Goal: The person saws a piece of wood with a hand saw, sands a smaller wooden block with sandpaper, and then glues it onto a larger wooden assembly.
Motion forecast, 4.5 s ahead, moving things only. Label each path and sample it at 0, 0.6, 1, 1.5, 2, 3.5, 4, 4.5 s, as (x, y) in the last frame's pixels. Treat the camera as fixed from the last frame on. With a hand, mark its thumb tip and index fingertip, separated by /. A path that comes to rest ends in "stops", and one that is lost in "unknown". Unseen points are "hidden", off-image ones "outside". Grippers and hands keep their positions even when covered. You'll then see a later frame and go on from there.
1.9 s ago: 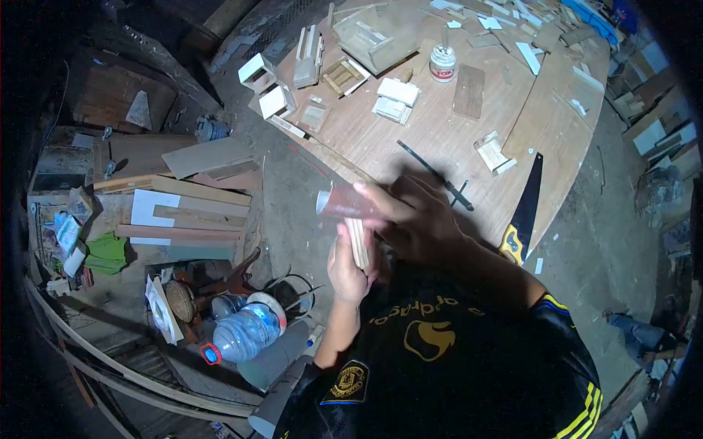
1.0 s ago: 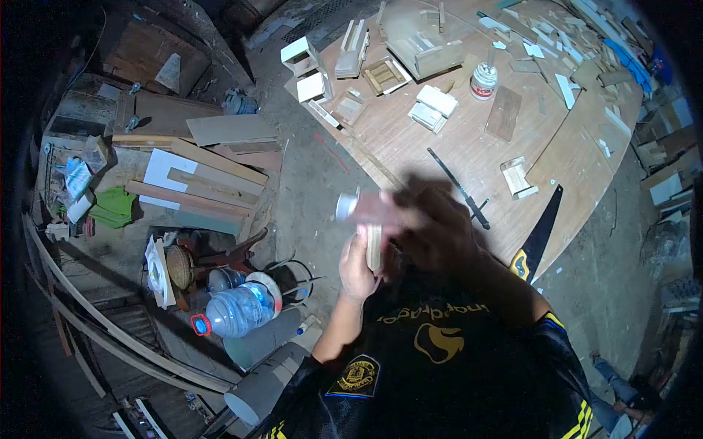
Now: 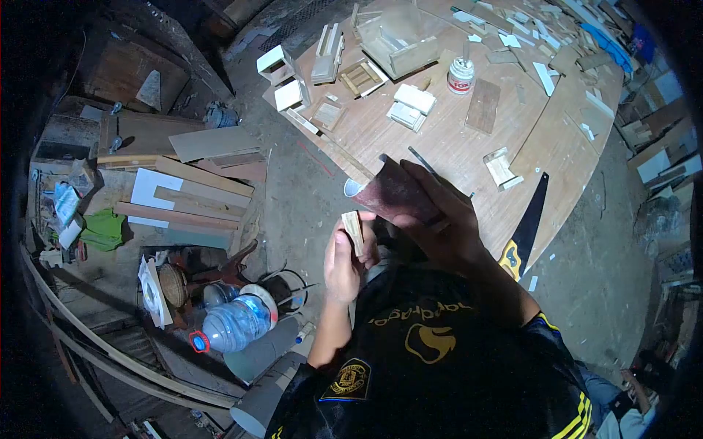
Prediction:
small wooden block: (354, 233) (377, 242) (379, 216) (360, 209) (402, 219) (390, 222) (393, 236) (380, 223)
reddish-brown folded sandpaper: (393, 194) (372, 219) (407, 175) (432, 186) (437, 177) (428, 138) (390, 181) (405, 189)
left hand: (346, 228)/(367, 220) (369, 225)/(382, 219) (375, 220)/(389, 214) (346, 211)/(353, 196) (398, 223)/(402, 204) (382, 221)/(400, 228) (390, 229)/(402, 240) (376, 233)/(387, 220)
right hand: (400, 219)/(411, 160) (405, 220)/(403, 188) (416, 214)/(422, 173) (435, 211)/(451, 164) (436, 206)/(453, 158) (433, 183)/(438, 128) (405, 209)/(407, 149) (419, 224)/(426, 160)

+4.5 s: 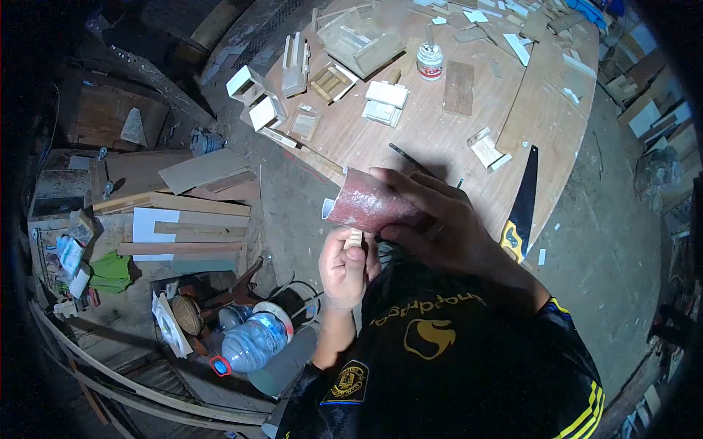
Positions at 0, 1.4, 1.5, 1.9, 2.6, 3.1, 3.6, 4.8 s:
small wooden block: (355, 238) (357, 248) (361, 249) (358, 238) (356, 244) (362, 243) (370, 246) (369, 247)
reddish-brown folded sandpaper: (368, 203) (352, 216) (356, 209) (370, 207) (363, 222) (373, 215) (366, 211) (356, 205)
left hand: (350, 250)/(363, 233) (341, 246)/(369, 238) (343, 248)/(372, 242) (348, 242)/(371, 234) (358, 239)/(362, 222) (368, 239)/(372, 217) (364, 247)/(371, 234) (372, 244)/(375, 233)
right hand: (391, 235)/(383, 170) (374, 238)/(360, 181) (377, 231)/(363, 176) (392, 235)/(382, 174) (385, 243)/(363, 190) (395, 241)/(377, 192) (389, 238)/(373, 178) (382, 242)/(367, 186)

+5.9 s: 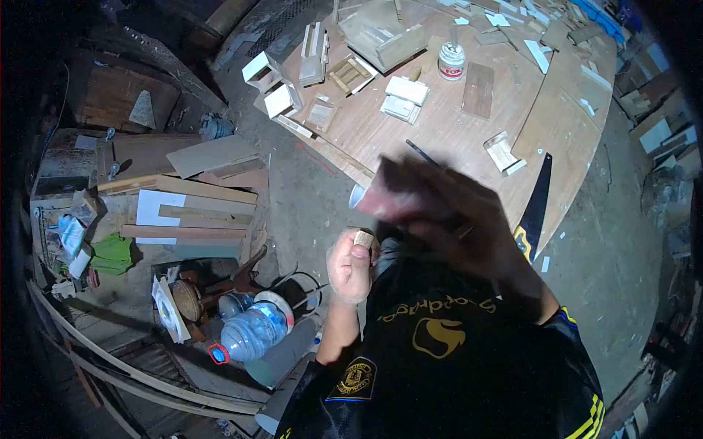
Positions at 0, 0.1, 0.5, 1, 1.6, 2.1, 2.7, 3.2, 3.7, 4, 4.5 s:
small wooden block: (364, 239) (363, 240) (384, 235) (404, 230) (329, 162) (334, 151) (343, 136) (370, 139) (349, 125) (355, 134) (380, 134)
reddish-brown folded sandpaper: (393, 194) (386, 209) (384, 228) (437, 177) (458, 157) (466, 151) stops
left hand: (359, 249)/(371, 237) (360, 247)/(371, 235) (385, 249)/(387, 243) (405, 234)/(405, 228) (327, 158)/(335, 162) (316, 140)/(323, 149) (335, 106)/(368, 127) (327, 120)/(352, 115) (329, 126)/(339, 117) (341, 128)/(348, 123) (361, 119)/(364, 122)
right hand: (421, 227)/(419, 162) (411, 243)/(401, 186) (407, 247)/(390, 204) (445, 201)/(443, 174) (452, 163)/(472, 157) (449, 160)/(464, 152) (359, 142)/(372, 122) (387, 136)/(384, 131) (369, 122)/(369, 117) (375, 132)/(374, 130) (398, 136)/(394, 131)

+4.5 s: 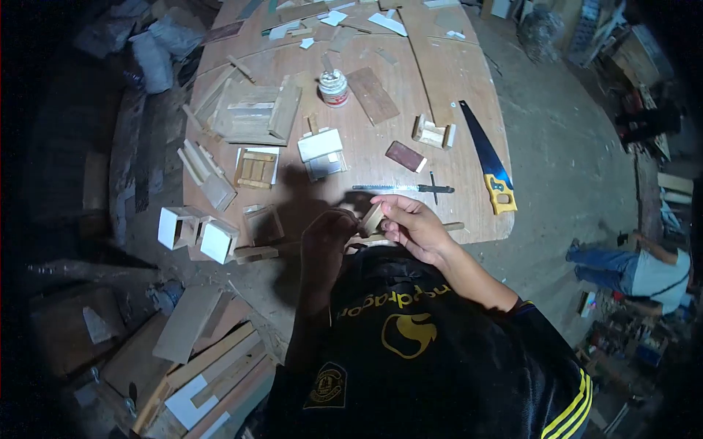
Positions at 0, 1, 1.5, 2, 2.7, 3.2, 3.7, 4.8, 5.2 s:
small wooden block: (371, 219) (351, 233) (380, 263) (397, 239) hidden hidden hidden (359, 266) (373, 269)
reddish-brown folded sandpaper: (406, 156) (406, 156) (403, 157) (433, 164) (453, 201) (445, 209) (423, 157) (413, 157) (413, 157)
left hand: (348, 221)/(351, 221) (359, 236)/(347, 222) (386, 266)/(375, 246) (403, 241)/(398, 227) (429, 230)/(423, 215) (422, 233)/(418, 223) (426, 225)/(423, 222) (344, 267)/(368, 228) (356, 269)/(382, 227)
right hand: (385, 207)/(373, 204) (405, 204)/(400, 191) (408, 168)/(410, 145) (432, 185)/(424, 157) (461, 228)/(447, 160) (454, 222)/(436, 180) (443, 169)/(430, 139) (409, 210)/(404, 193) (416, 242)/(414, 227)

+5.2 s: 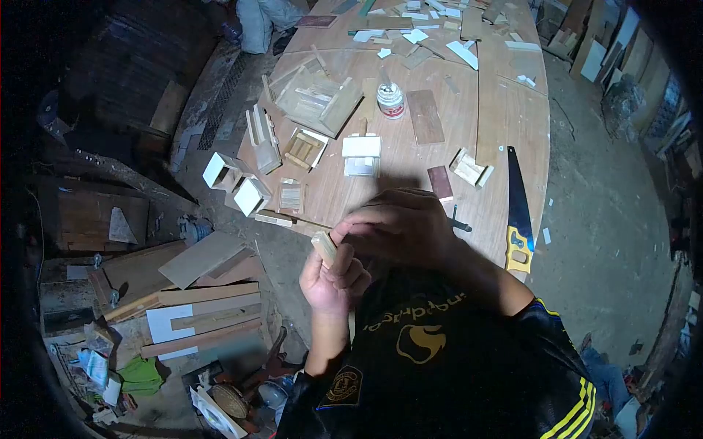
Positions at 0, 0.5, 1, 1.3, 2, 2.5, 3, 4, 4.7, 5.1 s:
small wooden block: (325, 248) (325, 269) (322, 277) (323, 285) (318, 286) (315, 289) (305, 293) (307, 297) hidden hidden
left hand: (313, 243)/(345, 217) (313, 262)/(344, 235) (313, 276)/(343, 250) (309, 281)/(340, 256) (305, 281)/(340, 257) (311, 286)/(339, 261) (299, 291)/(322, 260) (294, 294)/(318, 295) (259, 263)/(275, 255) (242, 253)/(256, 263)
right hand: (359, 237)/(354, 220) (354, 249)/(359, 236) (353, 256)/(357, 246) (355, 262)/(359, 247) (343, 265)/(344, 253) (338, 270)/(344, 254) (347, 267)/(347, 254) (334, 286)/(335, 277) (314, 291)/(320, 288) (296, 293)/(309, 294)

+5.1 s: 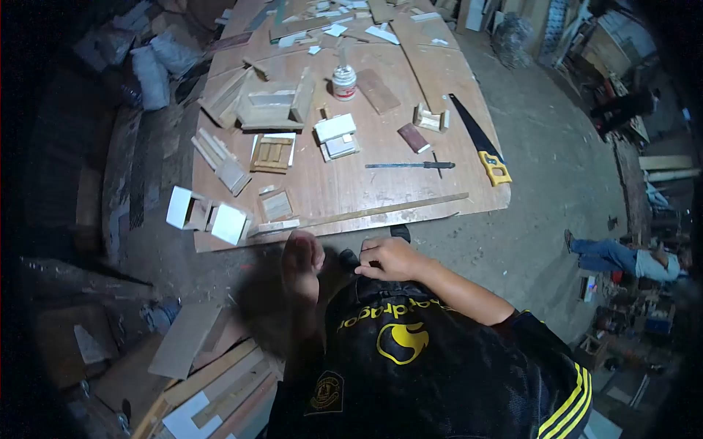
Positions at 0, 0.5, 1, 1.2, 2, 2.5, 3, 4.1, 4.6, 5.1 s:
torn gray-white paper strip: hidden hidden hidden hidden (355, 29) (382, 166) (397, 187) (395, 214) (394, 174) (390, 168)
left hand: (299, 238)/(315, 248) (302, 231)/(315, 242) (324, 223)/(332, 219) (360, 234)/(368, 234) (369, 234)/(370, 232) (359, 236)/(360, 232) (381, 233)/(372, 229) (401, 224)/(398, 222) (394, 238)/(389, 235) (389, 232)/(371, 228)
right hand: (361, 271)/(373, 266) (363, 263)/(368, 257) (364, 100)/(359, 96) (344, 58)/(347, 44) (369, 11)/(368, 17) (428, 168)/(410, 171) (434, 173)/(424, 159) (432, 186)/(431, 181) (437, 165)/(430, 166) (428, 156)/(420, 166)

